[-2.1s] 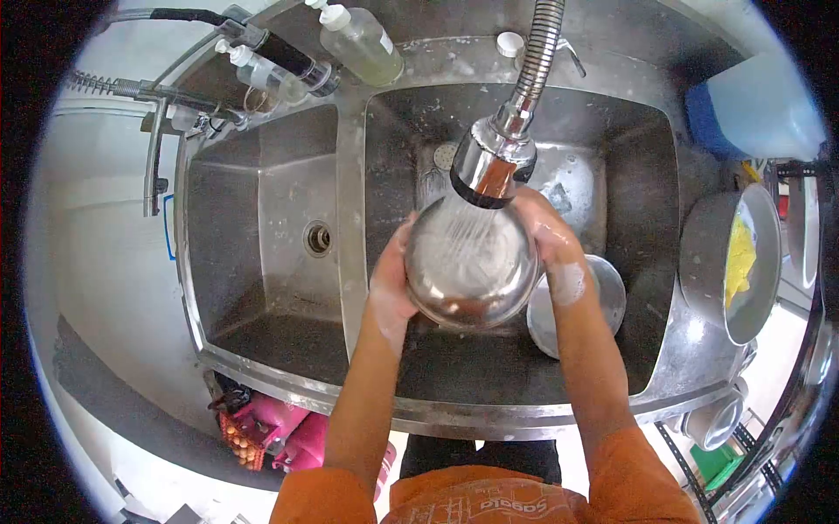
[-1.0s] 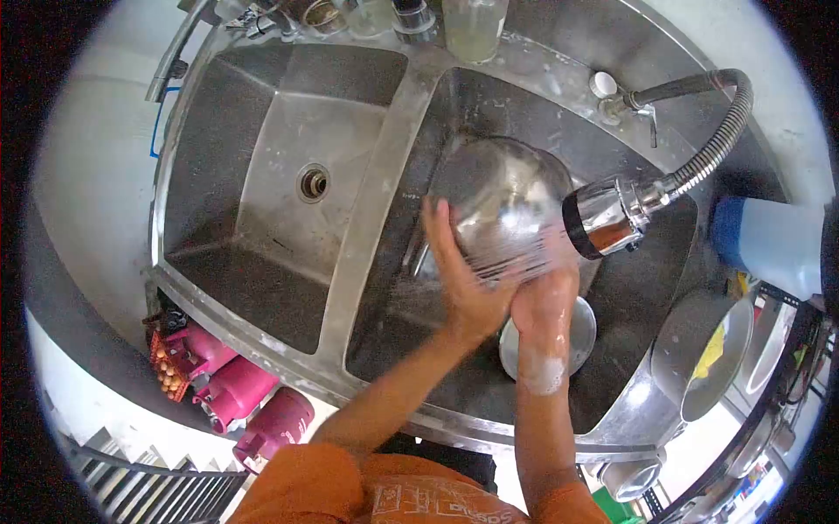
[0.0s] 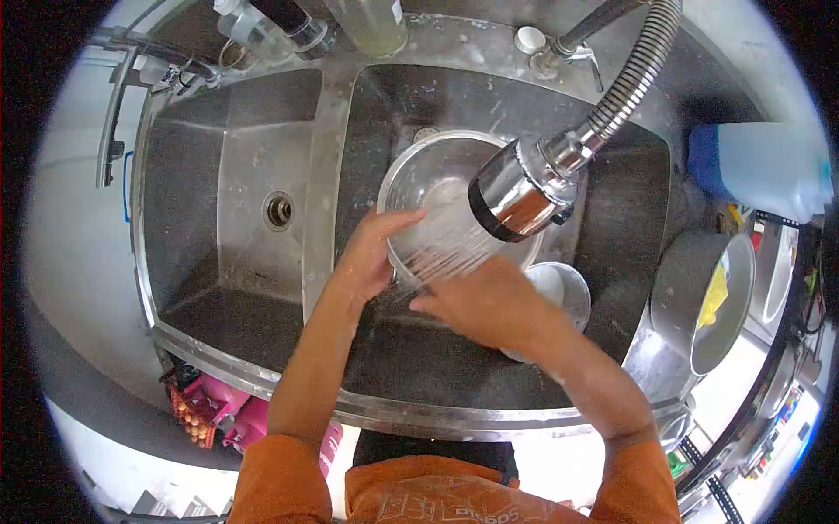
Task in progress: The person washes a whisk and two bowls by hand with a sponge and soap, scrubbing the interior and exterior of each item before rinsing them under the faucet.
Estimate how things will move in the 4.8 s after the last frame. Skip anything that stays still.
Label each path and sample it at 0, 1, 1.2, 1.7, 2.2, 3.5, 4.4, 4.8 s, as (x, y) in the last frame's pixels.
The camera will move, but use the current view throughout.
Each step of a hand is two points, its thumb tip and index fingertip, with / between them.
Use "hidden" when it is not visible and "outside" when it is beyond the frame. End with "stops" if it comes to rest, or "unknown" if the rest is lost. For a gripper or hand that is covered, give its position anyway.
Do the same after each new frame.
shiny stainless steel bowl: (452, 210) (481, 240) (499, 295) (448, 293) (452, 252) (436, 292) (499, 280) (490, 261)
left hand: (407, 203)/(431, 206) (434, 219)/(439, 211) (491, 250)/(487, 216) (442, 258)/(457, 215) (422, 276)/(400, 246) (481, 232)/(469, 221) (484, 276)/(477, 247) (458, 262)/(449, 218)
right hand: (428, 291)/(429, 269) (526, 209)/(529, 175) (544, 282)/(526, 246) (487, 277)/(471, 245) (504, 277)/(513, 230) (442, 311)/(432, 299) (510, 259)/(498, 250) (518, 262)/(539, 228)

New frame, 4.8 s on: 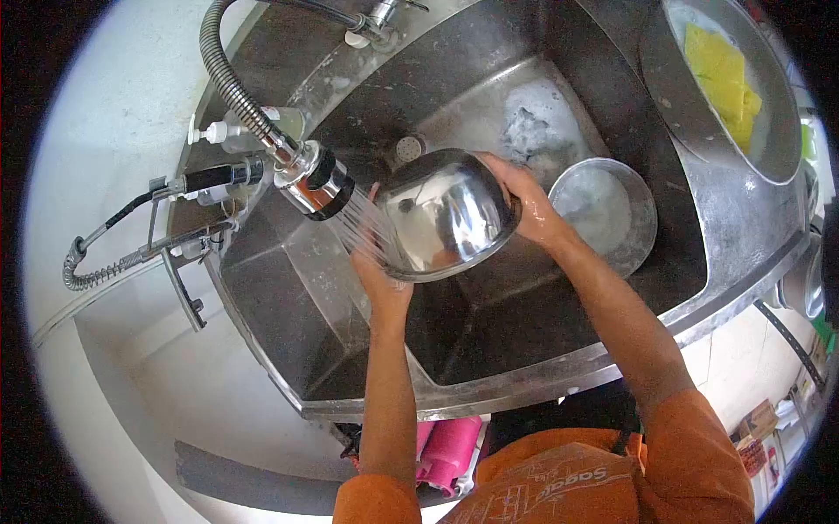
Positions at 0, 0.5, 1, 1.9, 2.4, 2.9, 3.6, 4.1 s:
shiny stainless steel bowl: (443, 216) (449, 211) (464, 220) (417, 297) (455, 205) (422, 277) (459, 222) (397, 213)
left hand: (413, 236)/(383, 210) (423, 245)/(441, 206) (403, 239)/(396, 236) (451, 265)/(454, 253) (432, 250)/(428, 250) (381, 288)/(364, 259) (421, 261)/(399, 245) (395, 268)/(393, 264)
right hand: (476, 199)/(466, 158) (479, 224)/(465, 204) (494, 231)/(489, 215) (476, 277)/(472, 264) (473, 248)/(465, 241) (444, 239)/(417, 215) (478, 215)/(476, 201) (445, 175)/(438, 154)

